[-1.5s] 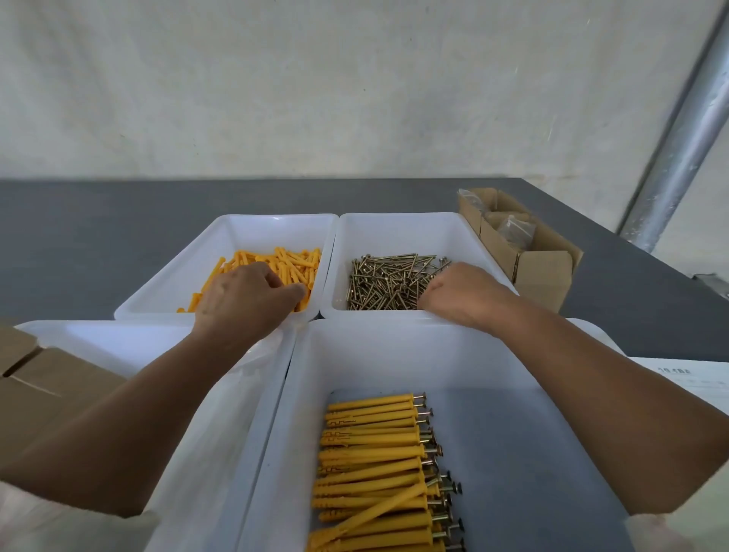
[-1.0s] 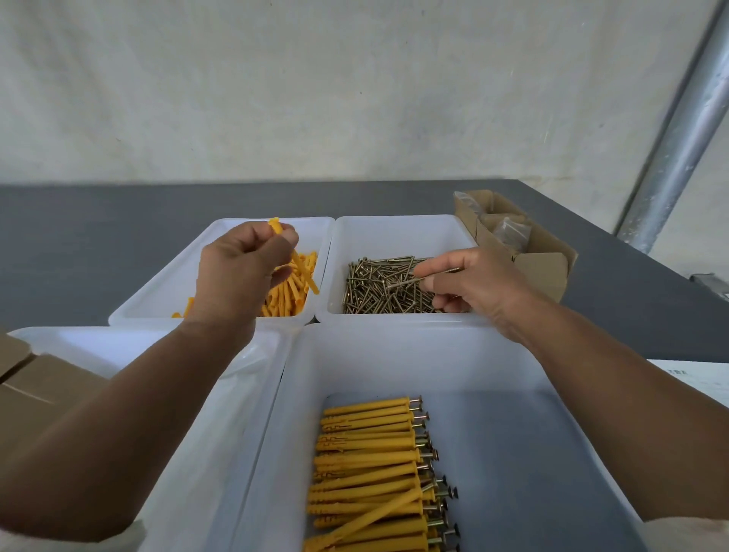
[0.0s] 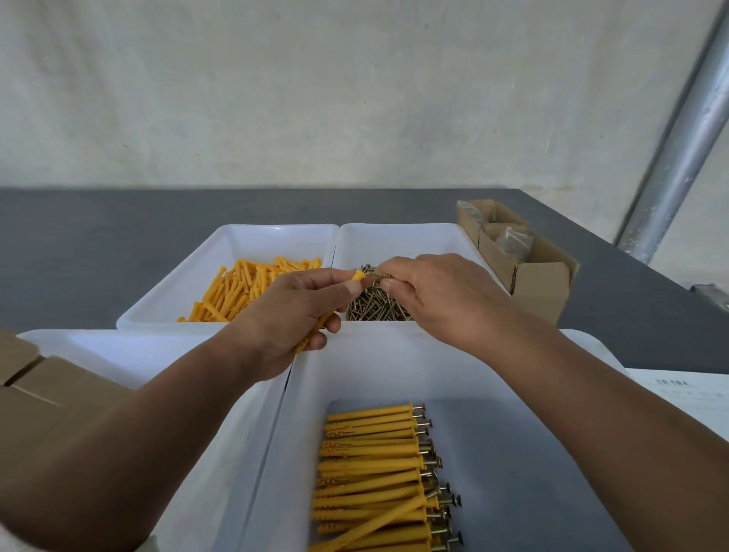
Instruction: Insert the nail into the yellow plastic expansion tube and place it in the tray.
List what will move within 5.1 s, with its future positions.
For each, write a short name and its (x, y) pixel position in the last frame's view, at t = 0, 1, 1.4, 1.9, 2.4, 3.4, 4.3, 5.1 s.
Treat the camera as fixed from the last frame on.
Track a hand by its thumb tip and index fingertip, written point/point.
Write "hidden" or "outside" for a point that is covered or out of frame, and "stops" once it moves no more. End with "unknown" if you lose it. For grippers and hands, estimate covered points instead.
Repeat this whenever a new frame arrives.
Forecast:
yellow plastic expansion tube: (328, 313) (359, 312) (348, 340) (367, 389) (363, 399) (371, 399) stops
metal nail: (382, 277) hidden hidden hidden hidden (421, 400) stops
left hand: (357, 285)/(371, 284) (361, 308)/(360, 288) (333, 287)/(340, 274) (287, 289)/(292, 290) (293, 298)/(283, 333) (291, 298)/(279, 323) (270, 301)/(286, 308) (331, 297)/(329, 269)
right hand: (383, 273)/(377, 277) (353, 312)/(346, 303) (359, 332)/(360, 334) (393, 369)/(387, 377) (375, 373)/(373, 373) (392, 299)/(417, 308) (411, 305)/(400, 311) (403, 256)/(389, 255)

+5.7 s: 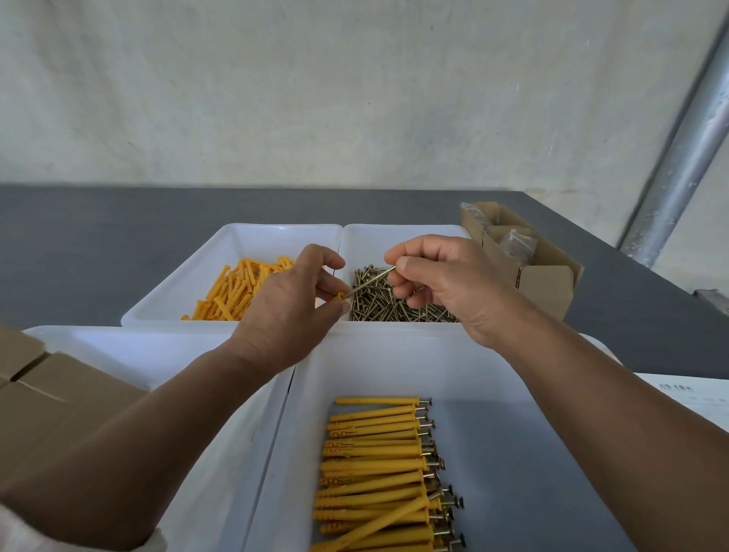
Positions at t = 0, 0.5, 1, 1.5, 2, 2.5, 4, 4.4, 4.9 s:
yellow plastic expansion tube: (330, 298) (348, 288) (346, 312) (344, 337) (378, 404) (373, 416) stops
metal nail: (375, 279) (370, 280) hidden hidden hidden (423, 422) stops
left hand: (346, 298)/(341, 266) (355, 287)/(346, 236) (366, 294)/(348, 232) (326, 261)/(318, 252) (309, 287)/(280, 328) (313, 296)/(277, 335) (292, 302)/(278, 327) (294, 302)/(303, 323) (297, 303)/(306, 312)
right hand: (398, 264)/(384, 261) (379, 272)/(363, 265) (364, 298)/(344, 287) (389, 334)/(382, 331) (430, 402)/(425, 400) (393, 361)/(400, 370) (416, 309)/(429, 328) (409, 305)/(424, 330) (424, 317)/(426, 327)

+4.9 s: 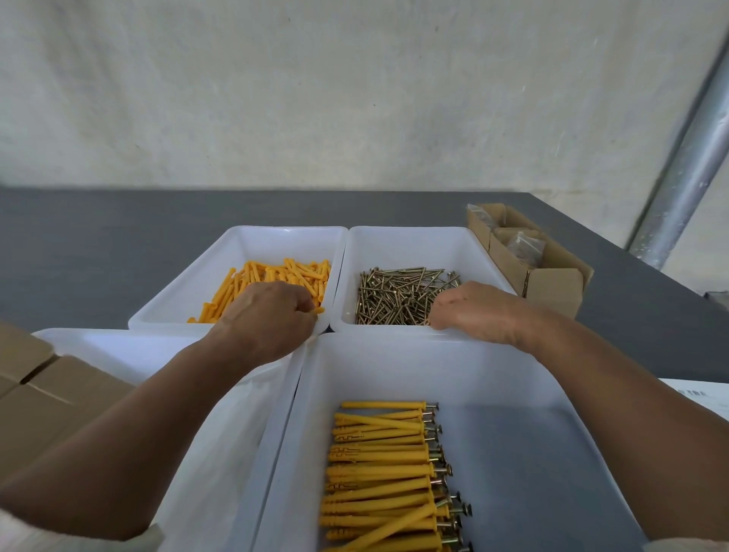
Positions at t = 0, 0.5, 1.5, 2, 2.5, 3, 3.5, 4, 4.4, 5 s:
yellow plastic expansion tube: (318, 310) (291, 263) (306, 283) (309, 282) (331, 288) (340, 337) (375, 403) (378, 428) (378, 439) (378, 439)
metal nail: hidden (401, 304) (374, 295) (375, 298) (379, 312) (397, 348) (415, 383) (432, 417) (432, 426) (432, 439)
left hand: (302, 306)/(312, 316) (286, 249)/(292, 246) (301, 272)/(288, 263) (307, 270)/(311, 276) (329, 272)/(320, 276) (341, 263)/(329, 276) (305, 289)/(284, 319) (323, 301)/(300, 329) (323, 303)/(303, 328) (320, 306)/(281, 346)
right hand: (431, 321)/(432, 331) (430, 300)/(414, 294) (407, 291)/(395, 284) (401, 305)/(384, 294) (385, 320)/(367, 304) (384, 359)/(377, 352) (427, 411)/(416, 409) (418, 400)/(420, 407) (423, 424)/(420, 424) (400, 301)/(424, 335)

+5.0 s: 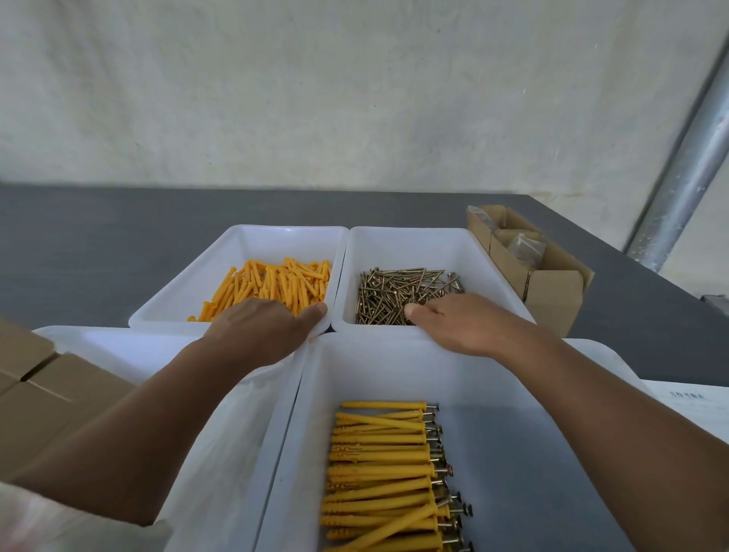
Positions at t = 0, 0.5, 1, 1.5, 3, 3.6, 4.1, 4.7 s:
yellow plastic expansion tube: hidden hidden hidden (313, 304) (355, 300) (358, 301) (347, 331) (385, 405)
metal nail: hidden hidden hidden (405, 291) (400, 271) (384, 290) hidden hidden
left hand: (322, 305)/(282, 345) (299, 303)/(279, 330) (295, 299)/(278, 313) (313, 301)/(307, 313) (360, 302)/(368, 307) (360, 303)/(365, 308) (356, 288)/(354, 288) (321, 299)/(336, 293)
right hand: (402, 301)/(426, 335) (411, 311)/(424, 339) (409, 315)/(435, 341) (404, 289)/(402, 295) (412, 251)/(415, 245) (384, 281)/(373, 284) (380, 332)/(378, 331) (437, 389)/(440, 397)

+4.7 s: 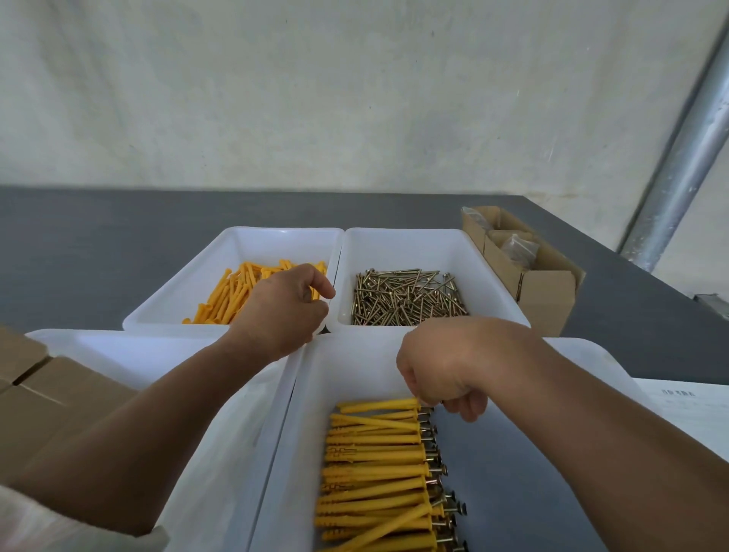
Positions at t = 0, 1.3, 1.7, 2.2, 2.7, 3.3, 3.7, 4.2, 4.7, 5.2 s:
yellow plastic expansion tube: hidden (332, 286) (346, 314) (299, 350) (309, 352) (308, 340) (318, 341) (320, 341) (324, 346) (331, 348)
metal nail: hidden hidden hidden hidden hidden (418, 320) (396, 295) (398, 294) (396, 299) (388, 314)
left hand: (315, 300)/(330, 294) (290, 253)/(289, 244) (324, 260)/(323, 272) (351, 273)/(354, 298) (336, 315)/(359, 289) (350, 313)/(352, 306) (358, 311)/(368, 306) (361, 313)/(369, 309) (367, 319)/(376, 316) (376, 319)/(376, 302)
right hand: (431, 389)/(434, 397) (414, 317)/(415, 325) (415, 319)/(410, 332) (414, 319)/(430, 337) (418, 320)/(435, 326) (429, 307)/(415, 299) (430, 275)/(423, 271) (432, 272)/(424, 268) (417, 267)/(410, 267) (387, 288)/(379, 295)

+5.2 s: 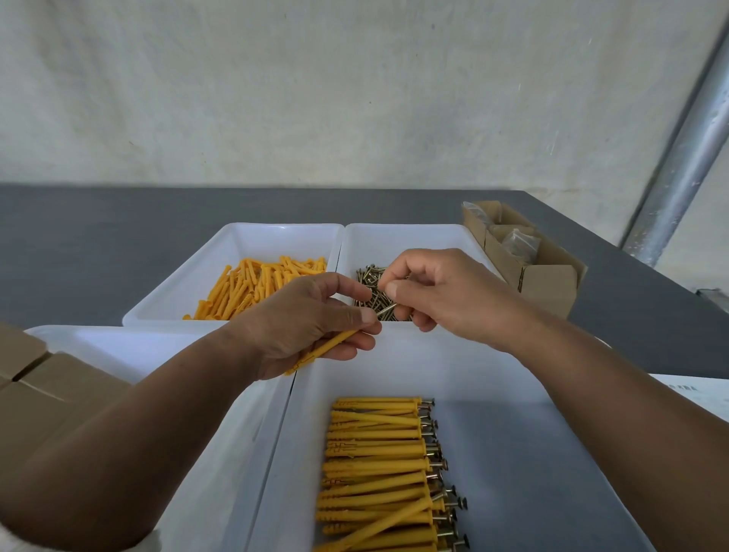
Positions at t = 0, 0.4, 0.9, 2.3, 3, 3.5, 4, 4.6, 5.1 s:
yellow plastic expansion tube: (330, 344) (335, 352) (371, 378) (377, 405) stops
yellow plastic expansion tube: hidden hidden hidden hidden (286, 284) (300, 246) (343, 300) (334, 293) (333, 289)
metal nail: hidden hidden hidden hidden hidden hidden (420, 300) (401, 274) (405, 263)
left hand: (375, 314)/(375, 298) (378, 326)/(380, 306) (310, 291)/(314, 289) (312, 294)/(292, 329) (287, 282)/(297, 276) (292, 231)/(306, 221) (334, 270)/(343, 270) (324, 277)/(325, 276) (320, 277)/(326, 281)
right hand: (386, 283)/(379, 290) (373, 337)/(369, 333) (417, 379)/(410, 379) (412, 309)/(414, 334) (419, 311)/(432, 333) (418, 310)/(438, 334) (421, 310)/(422, 319) (403, 262)/(402, 235) (409, 249)/(419, 232)

